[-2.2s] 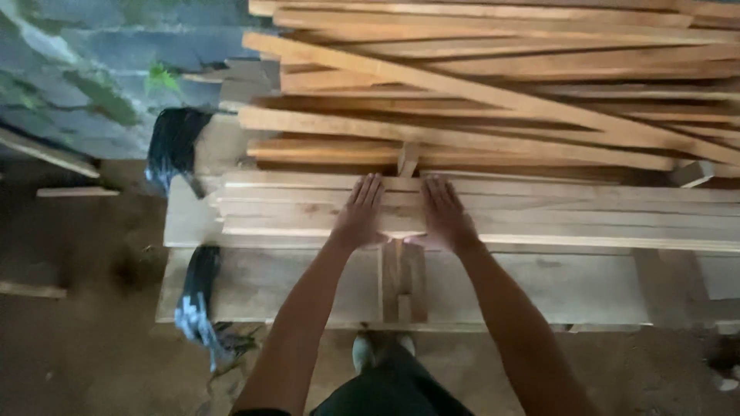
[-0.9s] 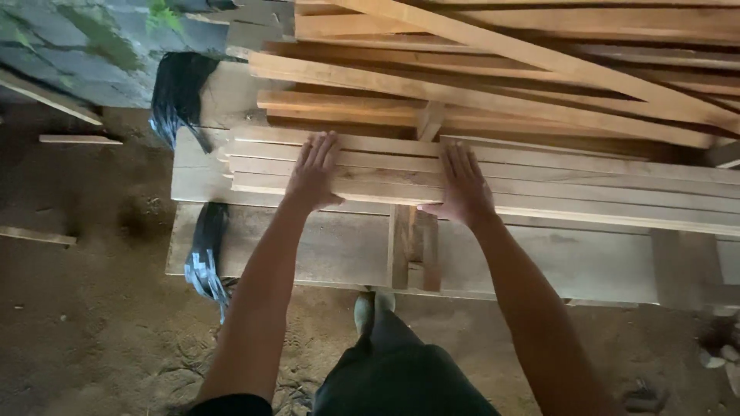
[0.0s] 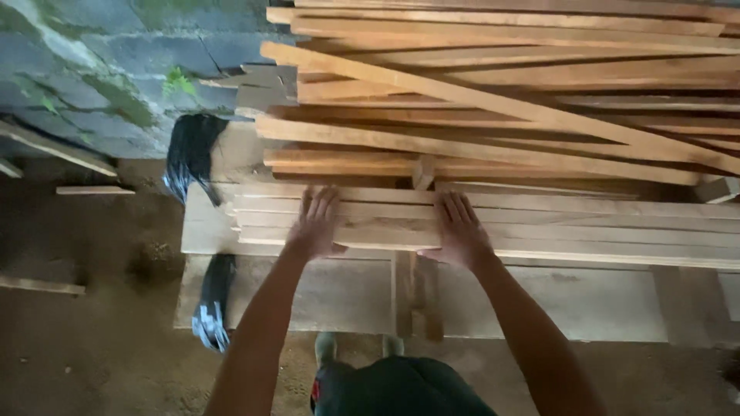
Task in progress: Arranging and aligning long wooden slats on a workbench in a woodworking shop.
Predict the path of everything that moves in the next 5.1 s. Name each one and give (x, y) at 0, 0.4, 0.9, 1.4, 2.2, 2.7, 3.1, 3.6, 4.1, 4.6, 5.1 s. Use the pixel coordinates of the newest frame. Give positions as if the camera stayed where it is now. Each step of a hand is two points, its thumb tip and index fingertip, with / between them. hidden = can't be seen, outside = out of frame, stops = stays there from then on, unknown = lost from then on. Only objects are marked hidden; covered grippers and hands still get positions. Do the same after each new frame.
long pale wooden slat: (503, 245) (495, 246) (497, 261) (502, 263) (501, 266) (505, 267) (507, 269) (508, 275) (504, 270) stops
long pale wooden slat with dark knot: (503, 231) (493, 233) (501, 251) (501, 251) (501, 251) (501, 251) (501, 251) (510, 254) (511, 259) (509, 250) (503, 244)
long pale wooden slat: (503, 216) (492, 220) (503, 235) stops
long pale wooden slat: (503, 201) (492, 204) (503, 221) stops
left hand: (341, 252)/(338, 194) (345, 252)/(342, 194) (305, 261)/(291, 227) (281, 267)/(249, 243) (283, 273)/(258, 244) (286, 274)/(264, 250) (274, 265)/(255, 245) (266, 261)/(256, 242) (262, 260)/(249, 236) (264, 226)/(261, 221) (244, 225)/(250, 223)
right hand: (424, 255)/(435, 200) (422, 255)/(434, 198) (438, 267)/(448, 242) (460, 264)/(464, 244) (457, 265)/(460, 250) (454, 266)/(451, 251) (452, 268)/(456, 252) (454, 267)/(457, 254) (455, 262)/(461, 244) (446, 254)/(451, 236) (425, 244)/(427, 224)

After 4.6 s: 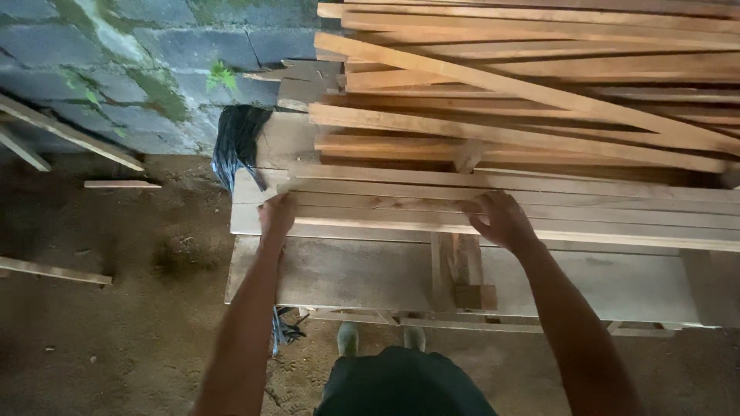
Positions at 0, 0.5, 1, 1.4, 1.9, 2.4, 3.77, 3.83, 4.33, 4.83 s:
left hand: (295, 197)/(291, 194) (280, 191)/(284, 191) (297, 202)/(290, 197) (289, 201)/(288, 207) (292, 199)/(289, 200) (294, 196)/(293, 195) (272, 204)/(282, 196) (272, 205)/(281, 196) (277, 213)/(283, 201) (287, 217)/(288, 204)
right hand: (471, 218)/(476, 202) (453, 207)/(454, 190) (481, 215)/(481, 197) (483, 212)/(484, 195) (480, 208)/(478, 192) (463, 208)/(465, 188) stops

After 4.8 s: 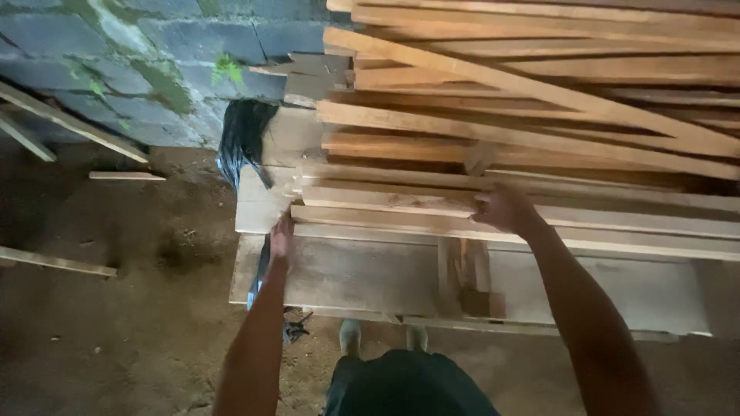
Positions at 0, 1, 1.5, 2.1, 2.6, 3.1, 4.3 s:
right hand: (471, 219)/(475, 200) (462, 218)/(466, 203) (455, 215)/(460, 199) (451, 216)/(450, 207) stops

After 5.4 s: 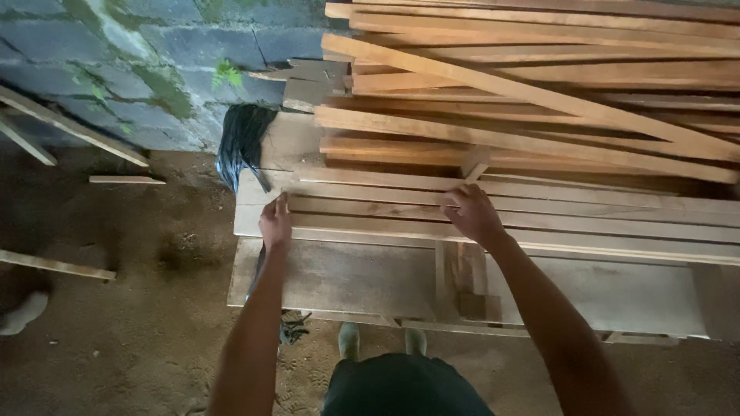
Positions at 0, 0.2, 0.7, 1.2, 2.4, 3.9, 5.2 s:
left hand: (284, 197)/(286, 194) (291, 193)/(291, 188) (286, 190)/(291, 189) (298, 187)/(281, 194) (290, 184)/(294, 183) (286, 194)/(292, 193) (312, 185)/(312, 196)
right hand: (442, 209)/(446, 199) (438, 209)/(439, 193) (440, 204)/(442, 191) (465, 208)/(465, 195) (456, 202)/(453, 185) (458, 206)/(460, 190) (462, 209)/(468, 191)

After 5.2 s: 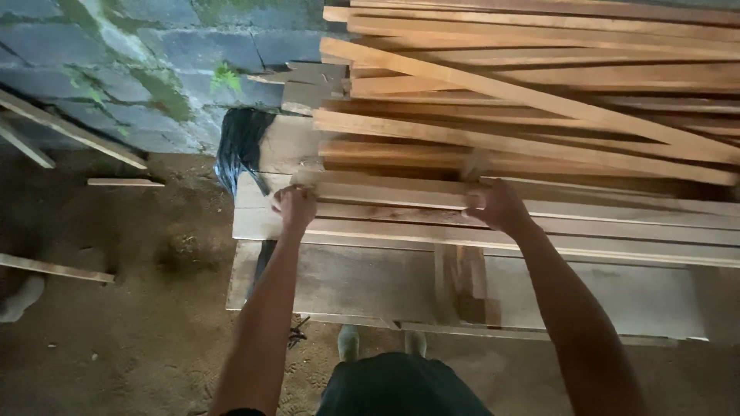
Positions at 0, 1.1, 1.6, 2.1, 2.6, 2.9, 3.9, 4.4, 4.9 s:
left hand: (311, 190)/(311, 201) (305, 195)/(308, 201) (281, 197)/(291, 189) (304, 201)/(304, 198) (290, 194)/(297, 196) (285, 193)/(296, 194) (288, 192)/(297, 192) (288, 198)/(297, 184) (296, 193)/(295, 184)
right hand: (462, 215)/(468, 196) (460, 213)/(469, 202) (447, 210)/(452, 193) (441, 207)/(444, 193) (439, 213)/(442, 193) (440, 211)/(446, 195) (435, 211)/(435, 194) (434, 213)/(442, 196) (439, 211)/(451, 197)

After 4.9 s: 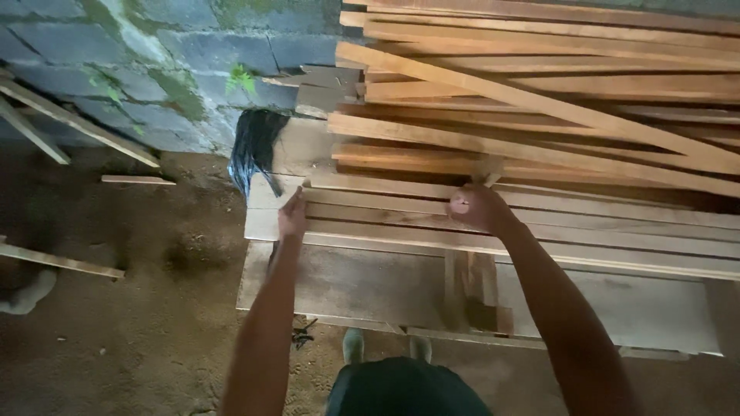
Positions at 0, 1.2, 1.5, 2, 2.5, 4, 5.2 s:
long pale wooden slat: (543, 251) (543, 251) (543, 251) (543, 251) (539, 243) (567, 244) (579, 250)
long pale wooden slat with dark knot: (543, 233) (543, 233) (543, 233) (543, 233) (540, 227) (569, 231) (582, 236)
long pale wooden slat: (543, 217) (539, 220) (539, 220) (539, 220) (540, 214) (565, 218) (573, 221)
long pale wooden slat: (543, 202) (539, 203) (537, 202) (541, 205) (541, 197) (573, 203) (586, 209)
left hand: (303, 194)/(302, 185) (297, 185)/(308, 174) (301, 175)/(308, 174) (308, 189)/(307, 184) (375, 215)/(365, 176) (408, 240)/(423, 191) (479, 251)/(487, 209)
right hand: (446, 216)/(458, 202) (438, 201)/(444, 191) (438, 199)/(442, 191) (433, 198)/(437, 190) (456, 239)/(457, 198) (513, 257)/(509, 208) (501, 248)/(503, 205)

